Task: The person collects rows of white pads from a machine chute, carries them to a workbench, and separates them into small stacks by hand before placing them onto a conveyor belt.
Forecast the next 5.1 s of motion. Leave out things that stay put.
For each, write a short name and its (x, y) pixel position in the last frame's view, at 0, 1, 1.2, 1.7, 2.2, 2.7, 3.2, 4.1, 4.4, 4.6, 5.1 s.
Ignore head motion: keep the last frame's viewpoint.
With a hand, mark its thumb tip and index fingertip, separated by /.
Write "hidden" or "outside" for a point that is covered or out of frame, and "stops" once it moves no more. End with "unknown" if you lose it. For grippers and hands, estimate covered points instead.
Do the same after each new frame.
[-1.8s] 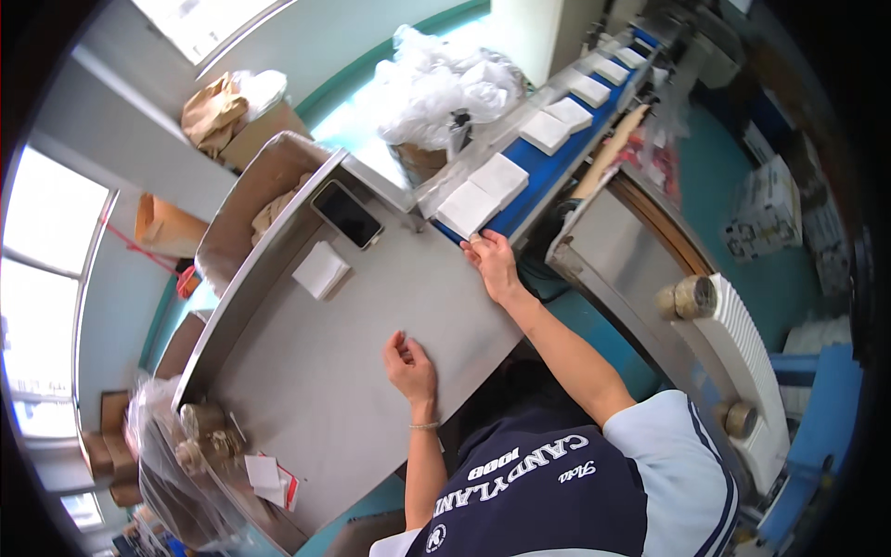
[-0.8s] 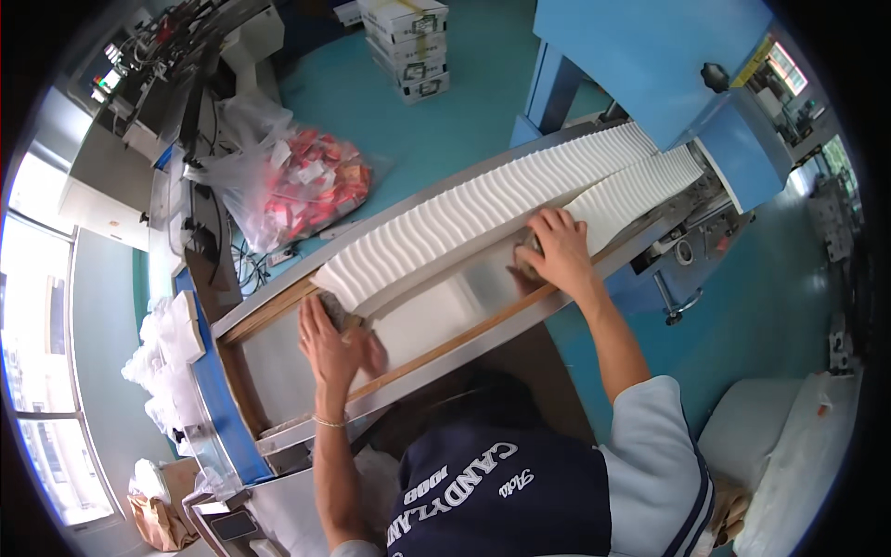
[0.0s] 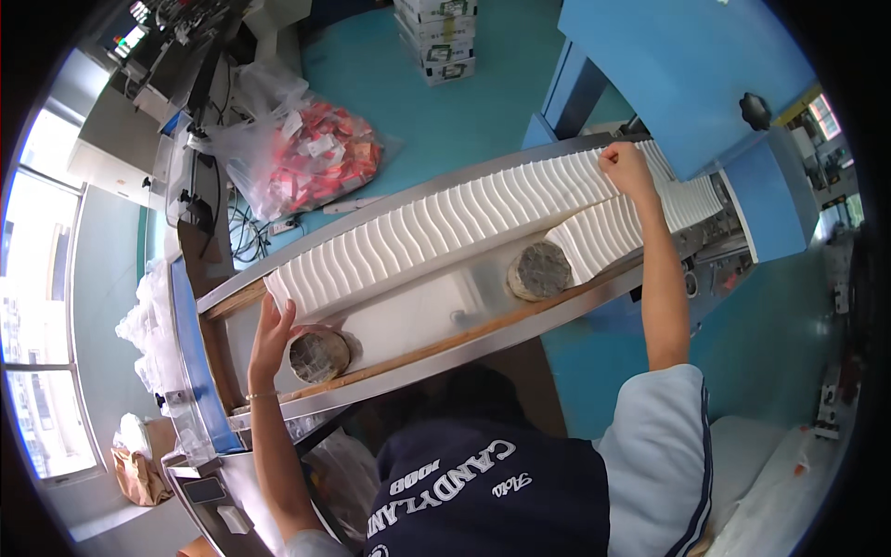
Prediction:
long row of white pads: (439, 230) (354, 259) (317, 262) (231, 460) (311, 540) (332, 517) (326, 519) (301, 535) (297, 530) stops
small stack of white pads: hidden hidden hidden hidden hidden (195, 513) (139, 510) stops
small stack of white pads: hidden hidden hidden hidden hidden hidden (198, 517) (154, 518) stops
small stack of white pads: hidden hidden hidden hidden hidden hidden hidden (221, 515) (197, 497) stops
left hand: (294, 304)/(290, 289) (280, 314)/(261, 301) (253, 330)/(237, 315) (254, 526)/(250, 522) outside outside outside outside outside stops
right hand: (601, 157)/(604, 159) (474, 215)/(478, 195) (443, 204)/(450, 178) (230, 379)/(224, 348) (245, 472)/(256, 462) (236, 443)/(248, 438) (242, 449)/(250, 440) (255, 468)/(263, 462) (248, 468)/(259, 455) (250, 469)/(264, 465) (247, 458)/(252, 453)

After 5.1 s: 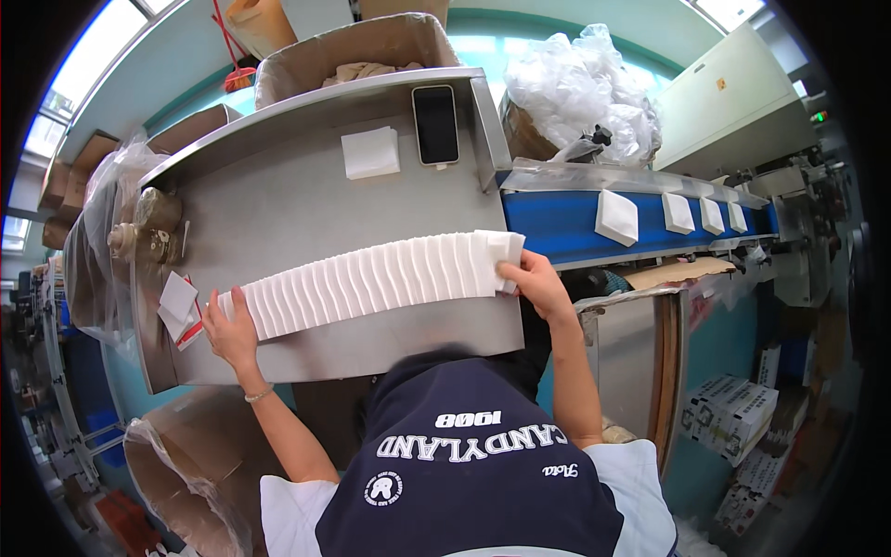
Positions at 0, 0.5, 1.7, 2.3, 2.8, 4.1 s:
long row of white pads: (365, 281) (374, 278) (375, 278) (374, 278) hidden (384, 274)
small stack of white pads: hidden hidden (524, 220) (589, 215) (589, 215) hidden
right hand: (506, 258)/(500, 254) (494, 253)/(481, 258) (504, 249)/(500, 252) (501, 250)/(495, 253) (511, 252)/(504, 254) (477, 252)/(477, 254)

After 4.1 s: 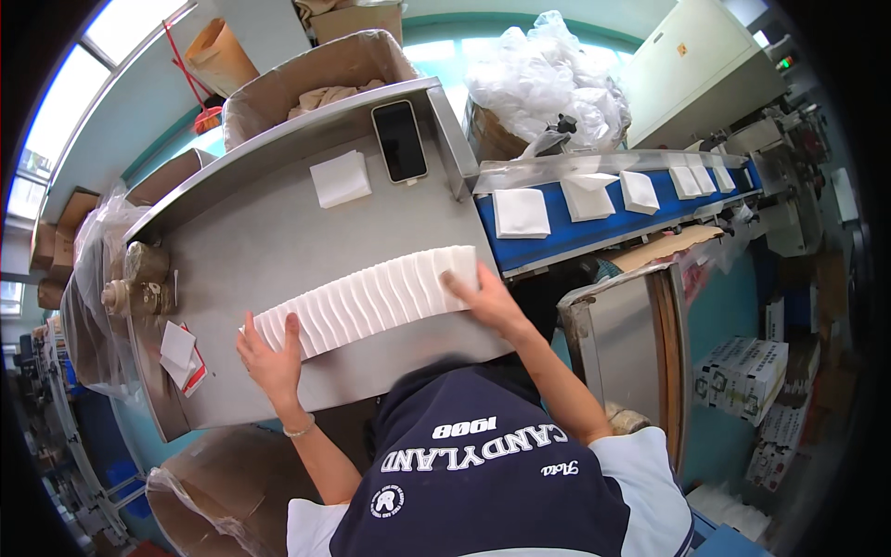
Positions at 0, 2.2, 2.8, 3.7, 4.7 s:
long row of white pads: (369, 299) (378, 259) (382, 298) (372, 300) (381, 295)
left hand: (290, 316)/(248, 313) (326, 283)/(274, 265) (302, 323)/(258, 312) unknown
right hand: (455, 263)/(458, 264) (445, 238)/(460, 218) (509, 251)/(501, 254) (485, 276)/(478, 274) (471, 274)/(477, 273)

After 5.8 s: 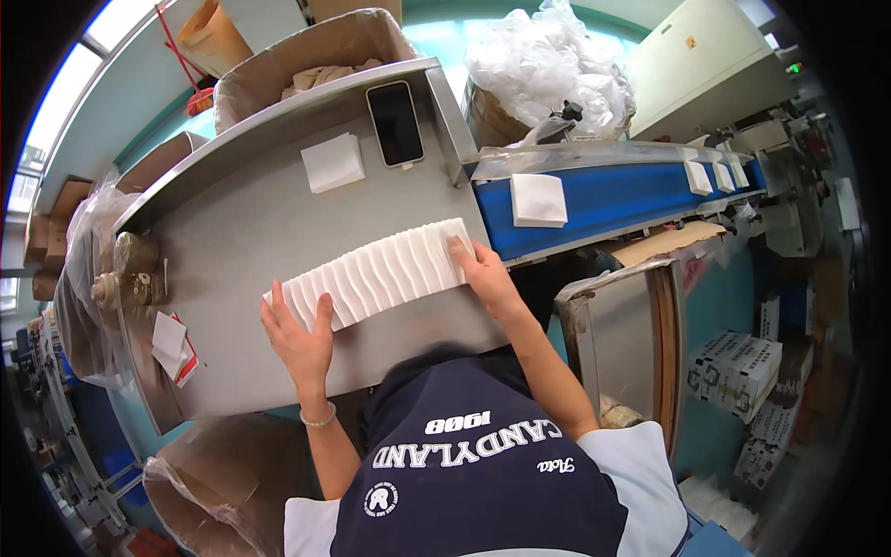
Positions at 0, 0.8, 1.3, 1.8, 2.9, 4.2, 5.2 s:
long row of white pads: (372, 277) (377, 280) (376, 278) (385, 275) (390, 273) (396, 275) (393, 257)
left hand: (327, 297)/(274, 283) (338, 298)/(284, 281) (345, 298)/(289, 278) (348, 299)/(296, 275) (372, 296)/(322, 265) (398, 293)/(341, 260) (424, 275)/(367, 242)
right hand: (450, 246)/(446, 246) (486, 265)/(478, 262) (475, 264)/(470, 263) (460, 266)/(450, 273) (443, 259)/(449, 254) (438, 262)/(440, 258) (431, 254)/(432, 251)

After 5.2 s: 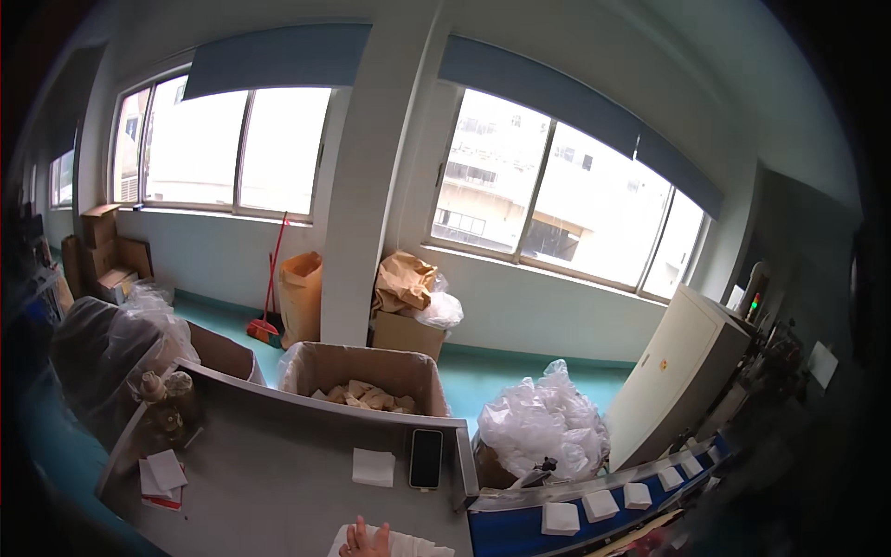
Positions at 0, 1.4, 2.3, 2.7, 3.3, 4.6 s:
left hand: outside/(382, 526) outside/(389, 528) outside/(382, 537) outside/(372, 529) outside/(388, 543) outside
right hand: (423, 552)/(422, 552) outside (417, 554)/(420, 553) outside outside (481, 556)/outside

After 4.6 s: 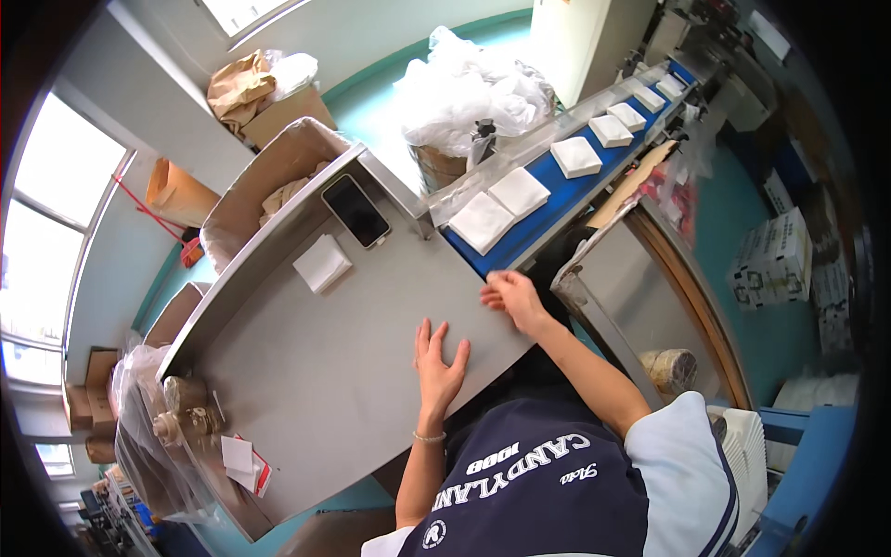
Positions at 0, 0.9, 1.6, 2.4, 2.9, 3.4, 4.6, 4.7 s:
long row of white pads: (738, 460) (738, 460) (738, 460) (738, 460) (720, 468) (718, 462) (491, 356) (452, 366)
tape-wrapped cylindrical weight: (668, 372) (679, 374) (719, 382) (736, 411) stops
left hand: (467, 345)/(446, 325) (663, 390)/(683, 347) (716, 393)/(720, 360) (727, 412)/(728, 386) (698, 390)/(692, 376) (704, 417)/(696, 402) (389, 397)/(357, 366) (360, 417)/(331, 393)
right hand: (493, 272)/(491, 277) (727, 449)/(735, 446) (731, 395)/(736, 385) (751, 414)/(754, 412) (736, 512)/(738, 520) (736, 512)/(734, 517) (591, 335)/(602, 292) (548, 325)/(558, 278)

